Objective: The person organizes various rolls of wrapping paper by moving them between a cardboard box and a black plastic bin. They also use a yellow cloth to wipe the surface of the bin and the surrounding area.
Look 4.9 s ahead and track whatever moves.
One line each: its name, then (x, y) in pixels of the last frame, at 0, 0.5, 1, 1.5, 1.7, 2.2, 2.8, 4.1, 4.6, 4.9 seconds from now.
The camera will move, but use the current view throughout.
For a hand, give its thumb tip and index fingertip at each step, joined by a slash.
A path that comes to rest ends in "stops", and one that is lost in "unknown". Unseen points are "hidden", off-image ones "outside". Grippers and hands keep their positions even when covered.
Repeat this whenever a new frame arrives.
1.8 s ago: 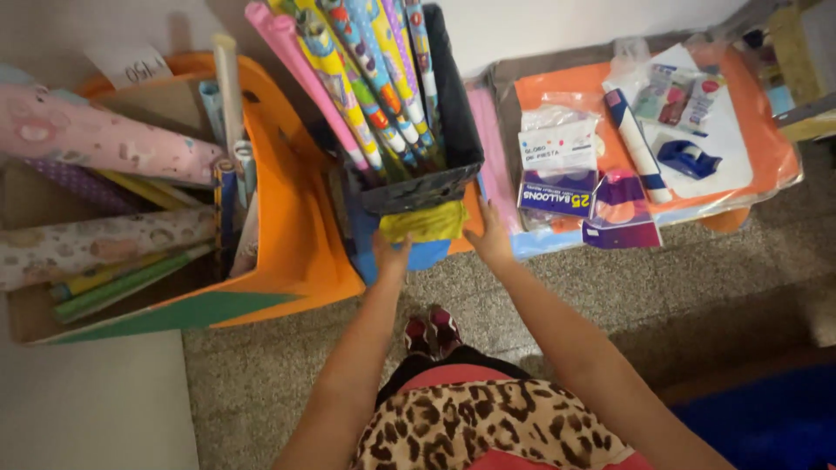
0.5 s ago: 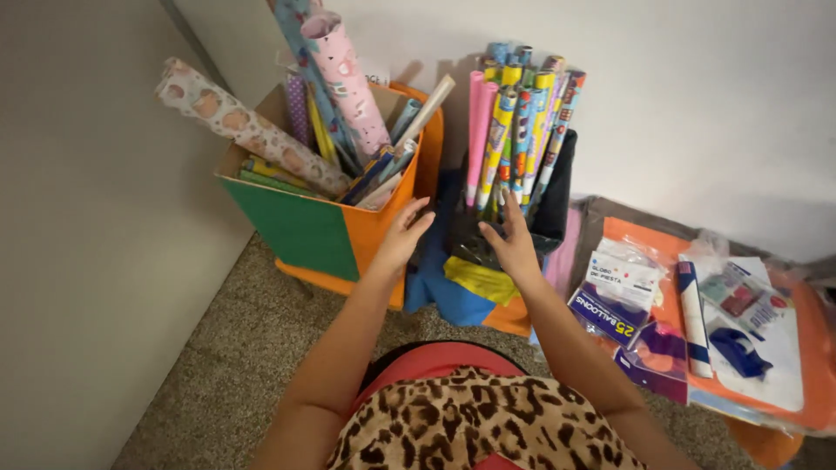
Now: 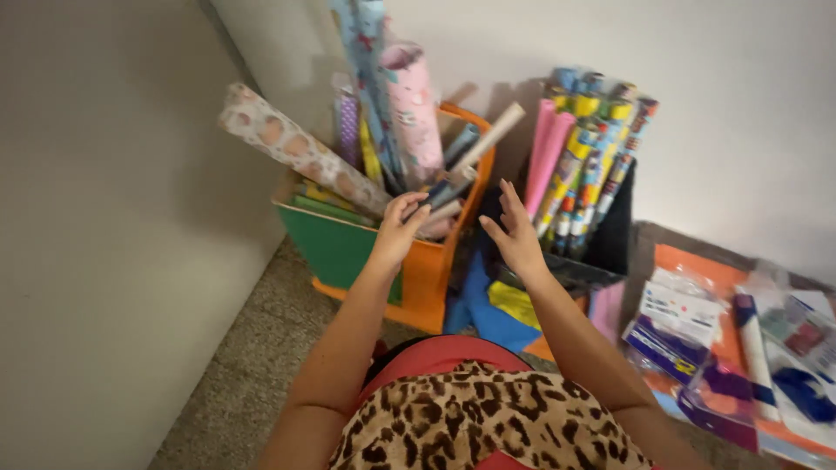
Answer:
green polka-dot wrapping paper roll: (329, 210) (329, 210) (329, 210) (320, 187) (314, 172) (434, 130) (535, 131) (697, 171) (638, 160) (574, 179)
left hand: (426, 207)/(422, 196) (292, 160)/(291, 149) (268, 167)/(273, 166) (262, 180)/(266, 179) (268, 170)/(272, 169) (397, 187)/(386, 159) (461, 192)/(456, 174) (481, 191)/(482, 160) (475, 183)/(474, 171) (453, 180)/(452, 170)
right hand: (479, 219)/(502, 180) (376, 182)/(399, 147) (312, 194)/(310, 177) (313, 206)/(308, 198) (309, 178)/(315, 158) (472, 92)/(490, 78) (486, 168)/(499, 151) (710, 172)/(739, 157) (611, 171)/(638, 163) (554, 201)/(566, 197)

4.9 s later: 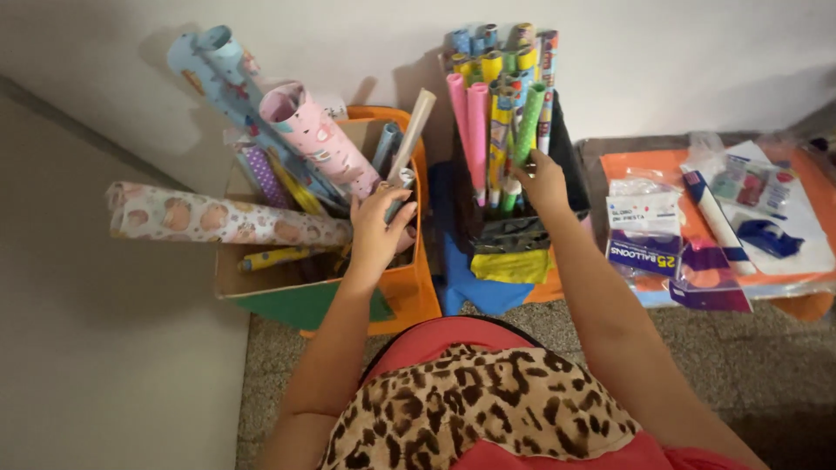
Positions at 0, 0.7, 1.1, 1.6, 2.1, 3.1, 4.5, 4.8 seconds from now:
yellow cartoon-print wrapping paper roll: (278, 257) (278, 257) (278, 257) (276, 261) (265, 262) (399, 152) (526, 69) (553, 96)
left hand: (417, 204)/(410, 192) (394, 220)/(391, 209) (329, 232)/(328, 224) (203, 311)/(202, 303) (192, 324)/(192, 317) (345, 211)/(332, 190) (395, 206)/(405, 188) (415, 206)/(427, 191)
right hand: (515, 169)/(524, 160) (494, 137)/(497, 135) (379, 183)/(379, 174) (287, 275)/(280, 256) (269, 271)/(265, 257) (484, 85)/(484, 92) (518, 127)/(541, 105) (532, 138)/(557, 121)

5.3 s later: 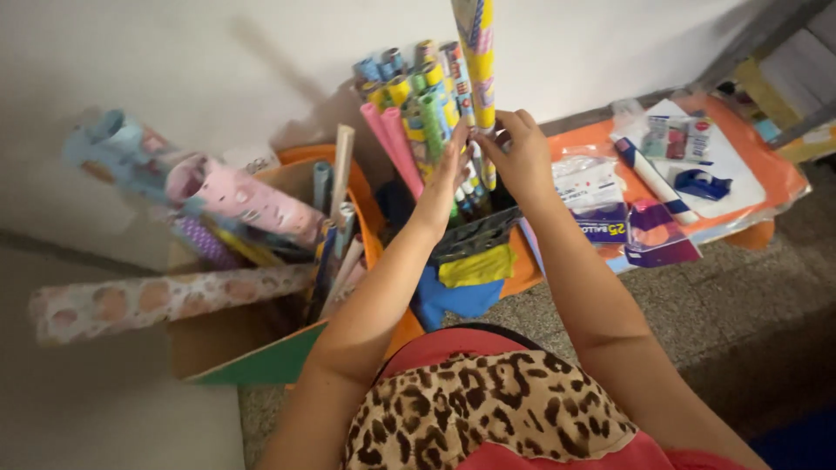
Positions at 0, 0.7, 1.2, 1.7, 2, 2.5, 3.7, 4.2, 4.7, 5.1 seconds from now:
yellow cartoon-print wrapping paper roll: (482, 72) (460, 82) stops
white capybara-print wrapping paper roll: (170, 298) (170, 298) (170, 298) (170, 298) (170, 298) (170, 298) (118, 256) (185, 177) (144, 180) (144, 180)
bunch of purple dotted and pale blue rolls: (205, 242) (205, 242) (205, 242) (205, 242) (205, 242) (205, 242) (205, 242) (205, 242) (226, 255) (229, 263)
left hand: (452, 143)/(464, 118) (448, 188)/(461, 189) (373, 237)/(372, 225) (241, 313)/(242, 303) (215, 329)/(213, 318) (154, 343)/(112, 367) (181, 268)/(158, 256) (178, 224)/(177, 197) (202, 216)/(185, 195) (192, 239)/(184, 221)
right hand: (474, 135)/(488, 116) (489, 166)/(494, 155) (451, 144)/(458, 143) (368, 202)/(374, 222) (343, 215)/(350, 242) (262, 282)/(262, 266) (241, 280)/(226, 267) (254, 234)/(234, 200) (238, 240)/(226, 223) (227, 234)/(209, 193)

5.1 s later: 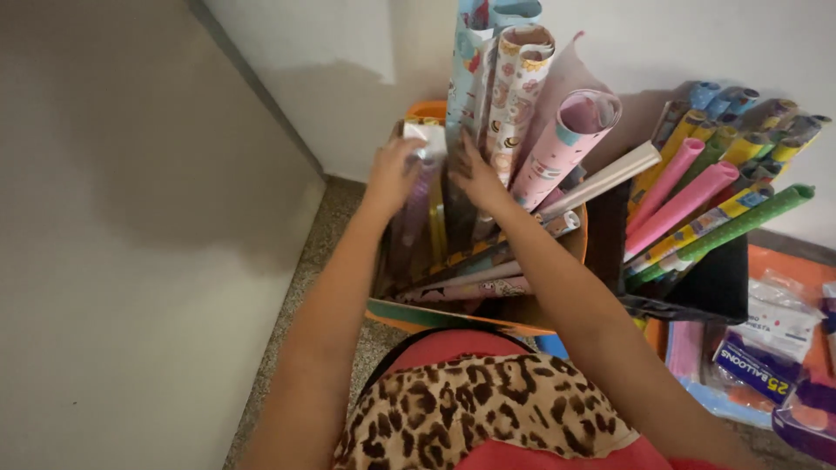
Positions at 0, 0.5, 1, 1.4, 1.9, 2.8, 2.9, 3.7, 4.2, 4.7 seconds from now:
yellow dotted roll with white label: (438, 215) (438, 215) (432, 181) (435, 182) (450, 229) (599, 321) (625, 325) (693, 318) (629, 314) (647, 299)
yellow dotted wrapping paper roll: hidden (419, 186) (426, 180) (438, 200) (446, 237) (490, 281) stops
bunch of purple dotted and pale blue rolls: (415, 196) (473, 286) (471, 296) stops
left hand: (419, 164)/(426, 144) (479, 291)/(491, 289) (438, 138)/(408, 116) (442, 153)/(416, 140) (463, 249)/(454, 209) (560, 279)/(552, 260) (581, 289)/(580, 259) (563, 293)/(559, 274) (585, 294)/(591, 280) (637, 306)/(660, 288)
right hand: (444, 175)/(456, 127) (444, 169)/(452, 129) (430, 159)/(426, 115) (434, 161)/(427, 117) (456, 226)/(442, 187) (539, 303)/(557, 258) (550, 307)/(568, 261) (745, 268)/(744, 261) (636, 302)/(655, 278) (654, 284)/(669, 264)

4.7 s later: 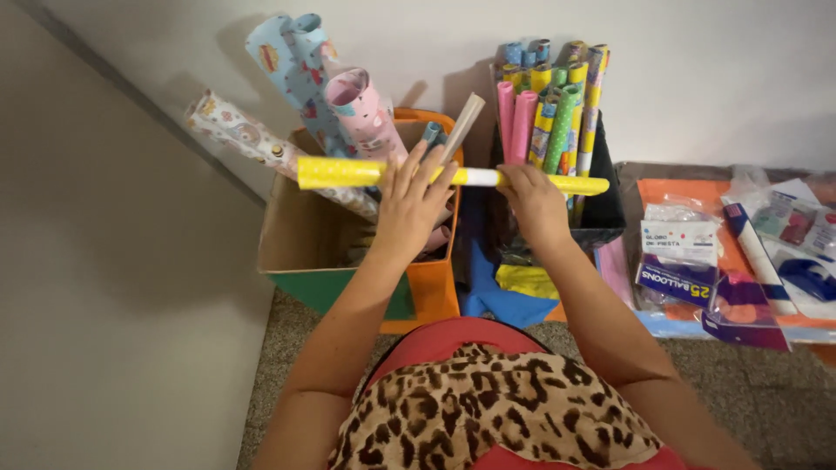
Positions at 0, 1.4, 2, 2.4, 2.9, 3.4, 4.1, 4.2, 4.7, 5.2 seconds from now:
yellow dotted roll with white label: (453, 176) (583, 106) (568, 128) stops
yellow dotted wrapping paper roll: (392, 234) (392, 234) (392, 234) (392, 234) (392, 234) (381, 223) (398, 194) (401, 197) (436, 202) (438, 197)
left hand: (455, 187)/(455, 162) (558, 211)/(570, 173) (527, 209)/(528, 178) (420, 178)/(412, 150) (366, 228)/(364, 207) (365, 231)/(362, 207) (407, 201)/(401, 183) (414, 200)/(410, 183) (442, 223)/(432, 172) (427, 208)/(422, 185)
right hand: (498, 187)/(499, 165) (573, 190)/(585, 177) (579, 156)/(604, 128) (482, 154)/(498, 117) (413, 249)/(390, 236) (391, 226)/(381, 205) (503, 167)/(512, 144) (520, 149)/(526, 139) (497, 181)/(488, 171) (497, 188)/(488, 166)

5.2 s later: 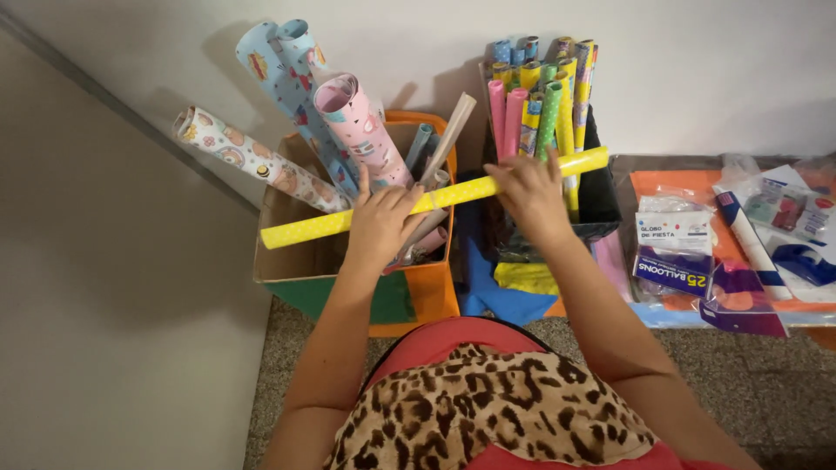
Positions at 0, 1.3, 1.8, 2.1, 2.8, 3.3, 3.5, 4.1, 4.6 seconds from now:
yellow dotted wrapping paper roll: (438, 198) (483, 161) (483, 165) (484, 164) (499, 164) (505, 177) (507, 174) (527, 176) (519, 162)
left hand: (427, 210)/(421, 187) (457, 207)/(442, 183) (458, 208)/(446, 183) (462, 208)/(449, 183) (461, 213)/(461, 199) (464, 219)/(464, 202) (465, 216)/(457, 194) stops
right hand: (496, 187)/(487, 165) (462, 195)/(471, 189) (466, 196)/(473, 194) (470, 196)/(477, 194) (491, 188)/(512, 167) (517, 173)/(533, 166) (514, 183)/(537, 174) (535, 170)/(538, 177) (473, 203)/(495, 192)

